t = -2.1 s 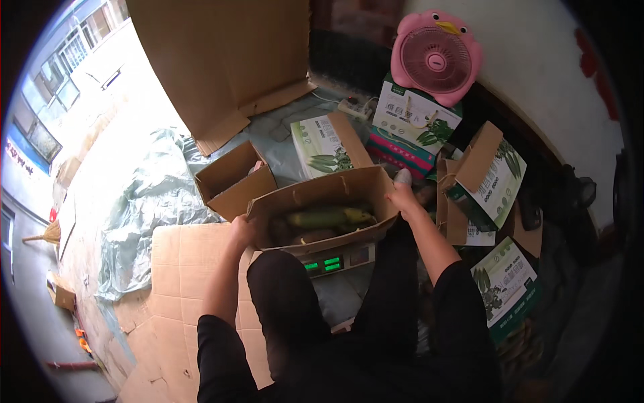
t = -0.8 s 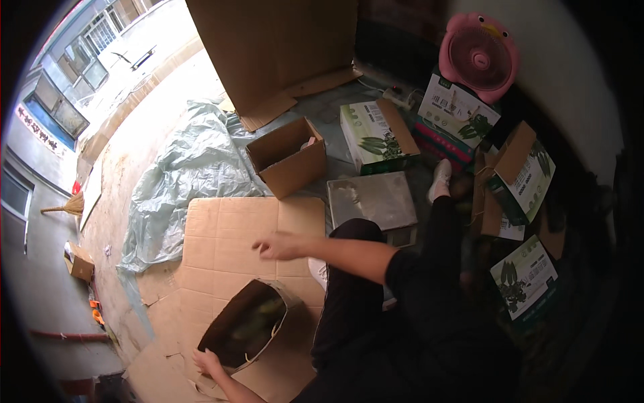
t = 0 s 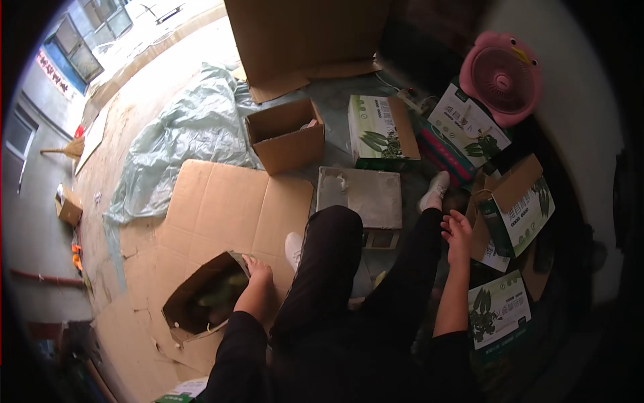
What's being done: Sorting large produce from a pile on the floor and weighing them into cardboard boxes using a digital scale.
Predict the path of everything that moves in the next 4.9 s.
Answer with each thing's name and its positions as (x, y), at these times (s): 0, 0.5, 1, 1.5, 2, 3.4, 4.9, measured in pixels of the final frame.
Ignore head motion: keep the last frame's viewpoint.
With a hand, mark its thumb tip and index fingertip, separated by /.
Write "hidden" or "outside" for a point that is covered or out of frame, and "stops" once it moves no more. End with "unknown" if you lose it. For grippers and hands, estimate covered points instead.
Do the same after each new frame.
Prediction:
green and white carton filled with radishes: (208, 296) (216, 305) (206, 317) hidden hidden (200, 309) (200, 309)
empty green and white radish carton: (498, 312) (498, 312) (498, 312) (498, 312) (497, 316) (556, 238) (367, 199)
left hand: (266, 269)/(262, 265) (270, 301)/(266, 294) (262, 326)/(262, 321) (293, 211)/(296, 198) (353, 214)/(362, 203) (358, 220)/(366, 208) (339, 249)/(342, 243)
right hand: (451, 218)/(450, 212) (413, 222)/(411, 216) (379, 224)/(377, 219) (483, 245)/(487, 241) (478, 359)/(468, 372) (598, 293)/(600, 290) (391, 247)/(408, 221)

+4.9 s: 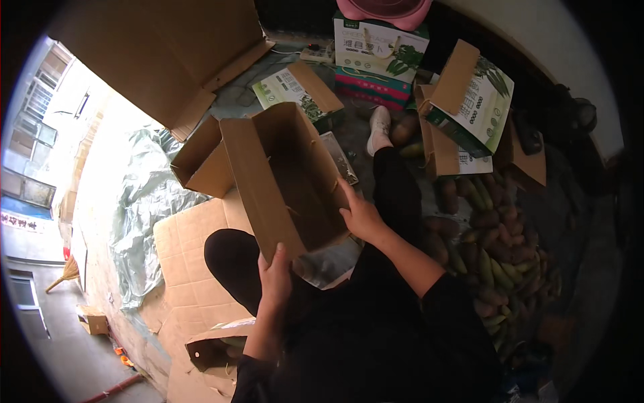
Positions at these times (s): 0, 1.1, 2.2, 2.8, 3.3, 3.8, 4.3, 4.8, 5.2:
empty green and white radish carton: (289, 181) (293, 159) (288, 166) (288, 167) (286, 170) (298, 190) (301, 197) (300, 202) (299, 208)
green and white radish carton with brown flap: (470, 98) (470, 98) (470, 99) (473, 97) (467, 98) (379, 61) (283, 64) (291, 75) (293, 78)
left hand: (280, 244)/(283, 236) (289, 226)/(285, 203) (256, 216)/(257, 213) (259, 217)/(261, 216) (259, 221)/(261, 221) (258, 232)/(264, 231) (260, 232)/(263, 233) (259, 234)/(262, 233) (256, 237)/(258, 237)
right hand: (340, 212)/(344, 178) (317, 203)/(313, 187) (429, 112)/(428, 97) (453, 111)/(450, 110) (483, 68)/(485, 62) (419, 27)/(422, 24) (341, 67)/(344, 62) (337, 81)/(342, 84) (330, 84)/(328, 89)

